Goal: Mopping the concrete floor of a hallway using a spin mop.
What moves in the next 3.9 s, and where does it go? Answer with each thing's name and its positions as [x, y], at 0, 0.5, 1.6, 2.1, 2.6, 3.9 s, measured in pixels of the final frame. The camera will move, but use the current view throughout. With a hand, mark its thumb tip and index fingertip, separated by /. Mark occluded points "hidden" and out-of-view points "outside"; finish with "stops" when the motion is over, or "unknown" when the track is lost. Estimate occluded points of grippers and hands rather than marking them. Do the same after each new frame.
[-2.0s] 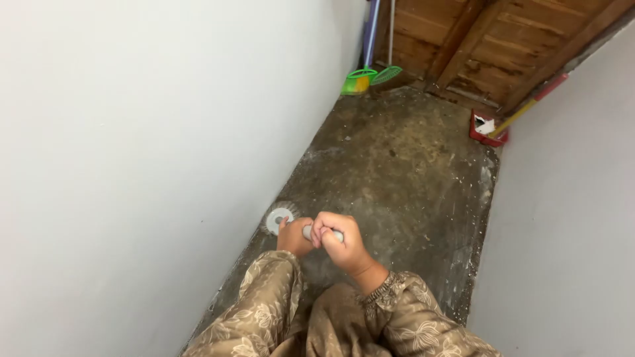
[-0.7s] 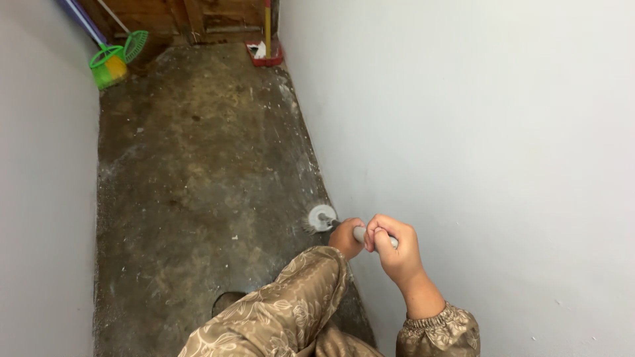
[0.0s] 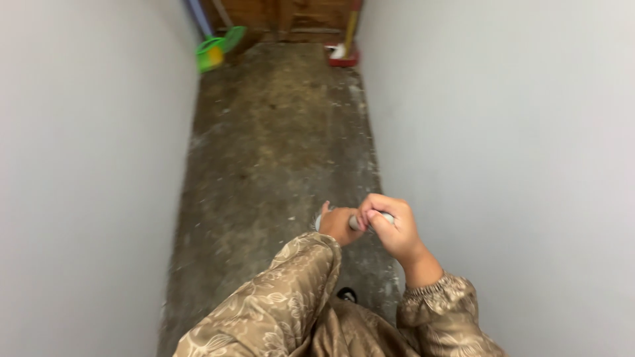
spin mop with round white head and grey handle: [342, 222] [204, 250] [245, 246] [384, 261] [448, 290] [223, 308]
left hand: [365, 229]/[362, 224] [240, 243]/[236, 240] [287, 242]/[285, 236] [407, 273]/[406, 265] [458, 302]/[456, 294] [265, 294]/[255, 286]
right hand: [371, 214]/[365, 222] [225, 236]/[221, 244] [293, 227]/[292, 239] [431, 265]/[425, 276] [503, 312]/[497, 317] [258, 309]/[252, 320]

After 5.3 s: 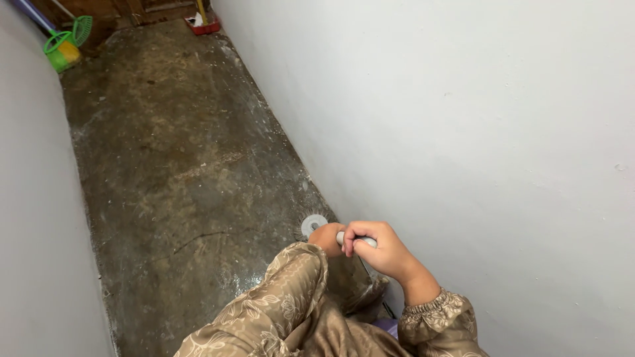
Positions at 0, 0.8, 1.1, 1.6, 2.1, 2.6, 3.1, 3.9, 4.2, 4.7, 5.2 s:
spin mop with round white head and grey handle: [330, 234] [135, 343] outside outside [295, 284] [332, 274] [227, 317] outside outside outside outside
left hand: [350, 250]/[349, 239] [189, 321]/[182, 314] [161, 347]/[149, 342] [194, 322]/[189, 314] [332, 282]/[326, 273] [351, 283]/[350, 277] [265, 304]/[261, 295] [219, 352]/[219, 340] outside outside outside
right hand: [357, 246]/[352, 250] [144, 342]/[137, 354] outside [156, 304]/[167, 335] [327, 259]/[320, 287] [352, 274]/[350, 296] [276, 263]/[275, 287] [195, 356]/outside outside outside outside

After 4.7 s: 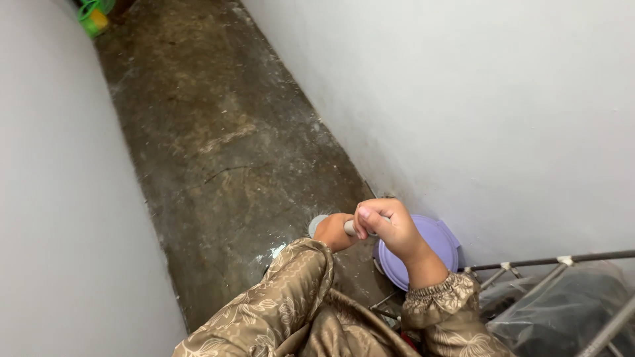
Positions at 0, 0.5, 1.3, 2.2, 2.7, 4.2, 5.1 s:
spin mop with round white head and grey handle: [337, 227] [253, 292] outside outside outside outside outside
left hand: [362, 237]/[359, 230] [284, 273]/[278, 267] [229, 317]/[223, 311] outside outside outside outside
right hand: [363, 211]/[366, 233] [264, 255]/[278, 275] outside outside outside outside outside

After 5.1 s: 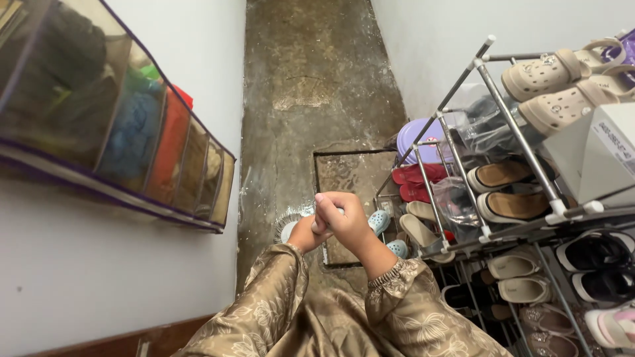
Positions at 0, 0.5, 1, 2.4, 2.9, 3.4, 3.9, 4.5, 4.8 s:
spin mop with round white head and grey handle: [307, 230] [293, 312] outside outside outside outside outside outside outside
left hand: [335, 233]/[331, 222] [326, 297]/[323, 284] outside outside outside outside outside outside outside
right hand: [319, 197]/[325, 221] [324, 274]/[336, 301] outside outside outside outside outside outside unknown

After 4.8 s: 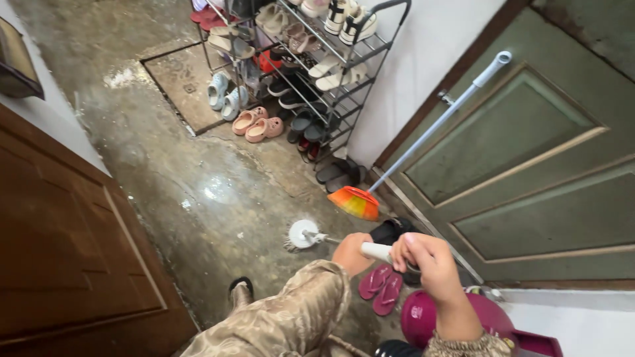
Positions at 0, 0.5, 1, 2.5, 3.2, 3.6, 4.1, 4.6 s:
spin mop with round white head and grey handle: [338, 242] [338, 243] [217, 237] outside [273, 220] [223, 188] [223, 178] [191, 164]
left hand: [373, 254]/[369, 248] [373, 251]/[370, 245] [257, 241]/[253, 237] outside [298, 238]/[299, 230] [265, 204]/[259, 186] [247, 199]/[247, 199] [219, 186]/[219, 182]
right hand: [410, 237]/[412, 264] [424, 239]/[426, 258] [253, 234]/[256, 251] outside [314, 211]/[304, 228] [251, 184]/[249, 198] [228, 200]/[230, 205] [198, 185]/[208, 188]

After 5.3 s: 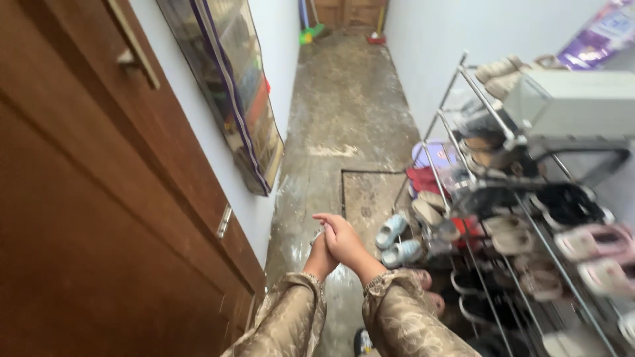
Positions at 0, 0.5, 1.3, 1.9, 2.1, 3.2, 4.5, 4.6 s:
spin mop with round white head and grey handle: [319, 237] [321, 163] [317, 118] [313, 82] [315, 74] [318, 34] [328, 12] [328, 10]
left hand: [342, 244]/[342, 239] [342, 170]/[339, 165] [331, 131]/[332, 131] [317, 101]/[316, 100] [315, 90]/[315, 89] [329, 41]/[328, 41] [328, 24]/[328, 23] [329, 23]/[328, 21]
right hand: [328, 226]/[316, 216] [330, 155]/[318, 150] [321, 114]/[314, 112] [308, 80]/[303, 78] [306, 68]/[301, 67] [322, 26]/[318, 26] [321, 3]/[318, 4] [322, 1]/[319, 2]

